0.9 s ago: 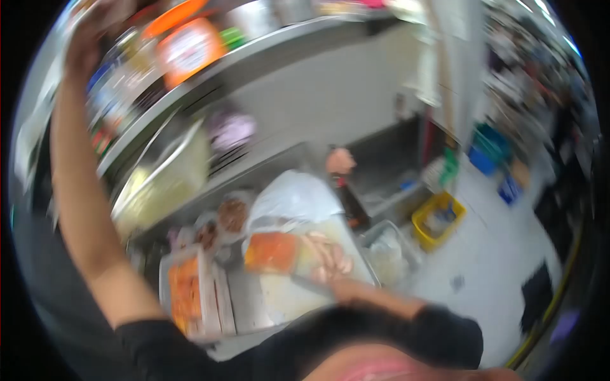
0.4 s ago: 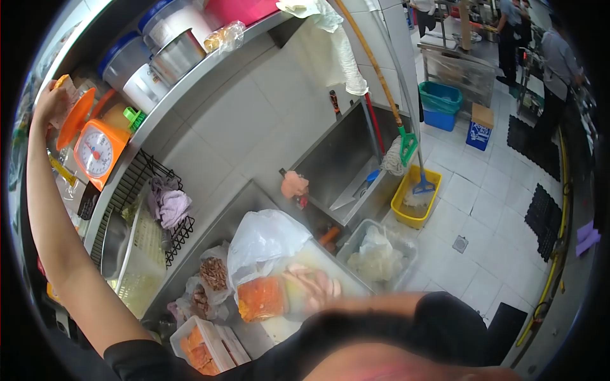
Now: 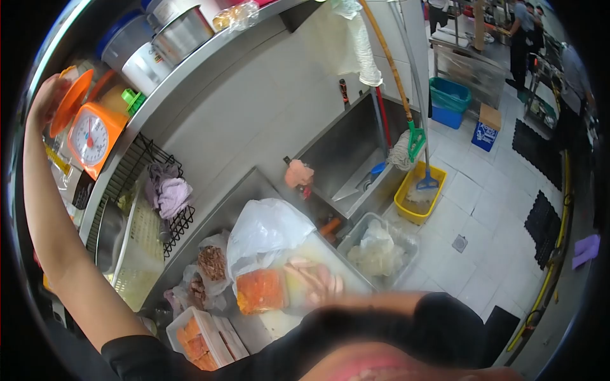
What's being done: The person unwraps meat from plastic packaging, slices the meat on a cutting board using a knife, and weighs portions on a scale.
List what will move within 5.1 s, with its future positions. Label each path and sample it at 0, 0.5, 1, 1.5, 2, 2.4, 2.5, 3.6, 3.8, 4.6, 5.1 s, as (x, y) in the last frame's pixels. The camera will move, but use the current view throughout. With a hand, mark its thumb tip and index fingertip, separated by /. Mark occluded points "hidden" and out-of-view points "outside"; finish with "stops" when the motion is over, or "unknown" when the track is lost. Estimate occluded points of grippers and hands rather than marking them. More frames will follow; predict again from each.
kitchen knife: hidden hidden hidden hidden (312, 317) (307, 319) (307, 319) (302, 329) (302, 328) (299, 323) (302, 316)
small chunk of roast pork: (63, 86) (52, 90) (41, 94) hidden (283, 334) (297, 330) stops
right hand: (336, 317)/(325, 307) (317, 295)/(306, 282) (341, 306)/(329, 296) (316, 303)/(302, 290) (335, 322)/(329, 317) (330, 332)/(323, 322) (331, 329)/(324, 321) (330, 342)/(331, 339) (329, 342)/(330, 338) (327, 336)/(324, 331) (329, 325)/(322, 318)

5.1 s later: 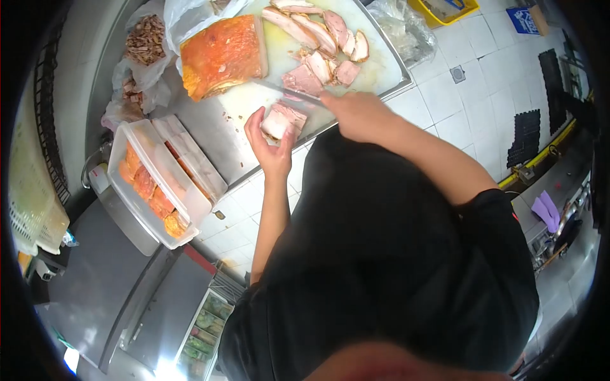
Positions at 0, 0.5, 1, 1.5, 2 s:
kitchen knife: (297, 94) (320, 63) (316, 44) (314, 23) (306, 22)
small chunk of roast pork: (283, 122) (251, 136) hidden hidden hidden
left hand: (293, 127)/(264, 113) (250, 151)/(231, 116) unknown
right hand: (343, 116)/(331, 102) (366, 96)/(340, 67) (361, 72)/(352, 56) (359, 51)/(349, 28) (354, 49)/(344, 33)

